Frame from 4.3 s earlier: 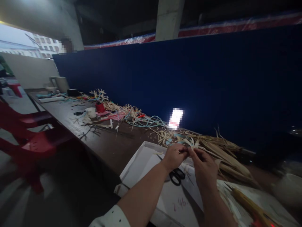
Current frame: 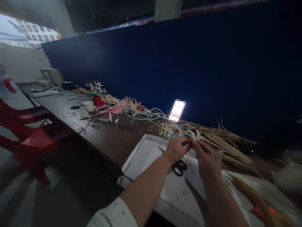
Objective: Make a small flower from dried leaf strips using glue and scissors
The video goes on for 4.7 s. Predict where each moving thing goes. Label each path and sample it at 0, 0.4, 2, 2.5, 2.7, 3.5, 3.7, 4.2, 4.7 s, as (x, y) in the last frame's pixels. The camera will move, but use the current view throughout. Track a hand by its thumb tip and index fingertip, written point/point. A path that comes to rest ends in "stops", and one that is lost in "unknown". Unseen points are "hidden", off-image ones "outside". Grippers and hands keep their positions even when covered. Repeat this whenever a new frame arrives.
left hand: (192, 143)/(193, 147) (193, 144)/(194, 144) (192, 144)/(193, 147) (193, 144)/(194, 148) (192, 144)/(193, 146) (193, 144)/(194, 146) (191, 144)/(194, 145) (190, 143)/(193, 145) (177, 126)/(180, 127)

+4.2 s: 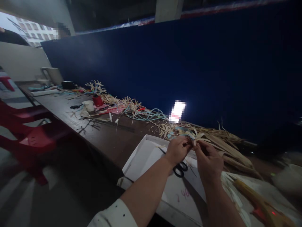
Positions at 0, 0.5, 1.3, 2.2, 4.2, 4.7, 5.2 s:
black-handled scissors: (177, 166) (177, 166) (177, 166) (177, 166) (177, 166) (171, 161) (179, 156)
small dried leaf flower: (196, 139) (196, 139) (186, 140) (188, 139) (185, 131) (173, 126) (172, 125)
left hand: (191, 144)/(193, 146) (178, 127)/(181, 128) (188, 136)/(183, 139) (188, 134)/(186, 140) (185, 133)/(184, 133) (173, 125)/(173, 125) (171, 126)/(170, 124)
right hand: (195, 143)/(196, 140) (195, 144)/(195, 143) (189, 146)/(188, 144) (189, 144)/(188, 143) (192, 143)/(191, 140) (179, 166)/(176, 154) (182, 164)/(177, 152)

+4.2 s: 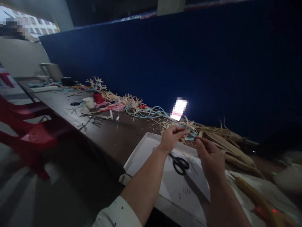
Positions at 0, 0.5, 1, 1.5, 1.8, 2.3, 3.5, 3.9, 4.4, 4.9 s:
black-handled scissors: (176, 160) (175, 160) (179, 153) (194, 141) (193, 138) (189, 137) (190, 138) (193, 137) (183, 148) (177, 156)
small dried leaf flower: (188, 129) (176, 124) (174, 123) (180, 125) (178, 126) (177, 125) (176, 125) (178, 125) (179, 126) (181, 125)
left hand: (188, 131)/(187, 131) (176, 123)/(175, 123) (173, 124)/(172, 122) (176, 127)/(177, 124) (175, 126)/(176, 124) (174, 126)/(176, 124) (174, 127)/(175, 125) (174, 127)/(175, 125) (175, 128)/(178, 123) (181, 127)/(179, 126)
right hand: (195, 141)/(193, 138) (181, 164)/(177, 152) (184, 162)/(178, 150) (192, 145)/(192, 134) (195, 145)/(194, 135) (193, 146)/(191, 136) (194, 145)/(192, 136) (196, 145)/(196, 135) (184, 153)/(185, 150) (180, 161)/(177, 156)

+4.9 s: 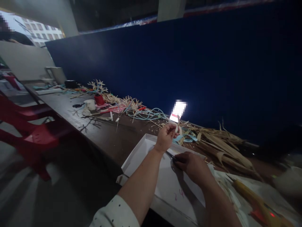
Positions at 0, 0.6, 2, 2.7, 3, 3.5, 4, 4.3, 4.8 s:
small dried leaf flower: (178, 126) (180, 128) (194, 142) (196, 142) (196, 141) (187, 134) (190, 136) stops
left hand: (178, 129)/(176, 127) (181, 132)/(179, 132) (189, 150)/(190, 147) (189, 151)/(192, 145) (191, 145)/(190, 144) (188, 137)/(185, 136) (190, 140)/(188, 138) (191, 141)/(189, 138) (191, 139)/(187, 139)
right hand: (177, 162)/(175, 158) (179, 156)/(175, 152) (196, 142)/(195, 143) (198, 141)/(198, 141) (203, 140)/(201, 138) (190, 142)/(189, 138) (188, 143)/(187, 142) (187, 144)/(187, 143) (186, 144)/(186, 144)

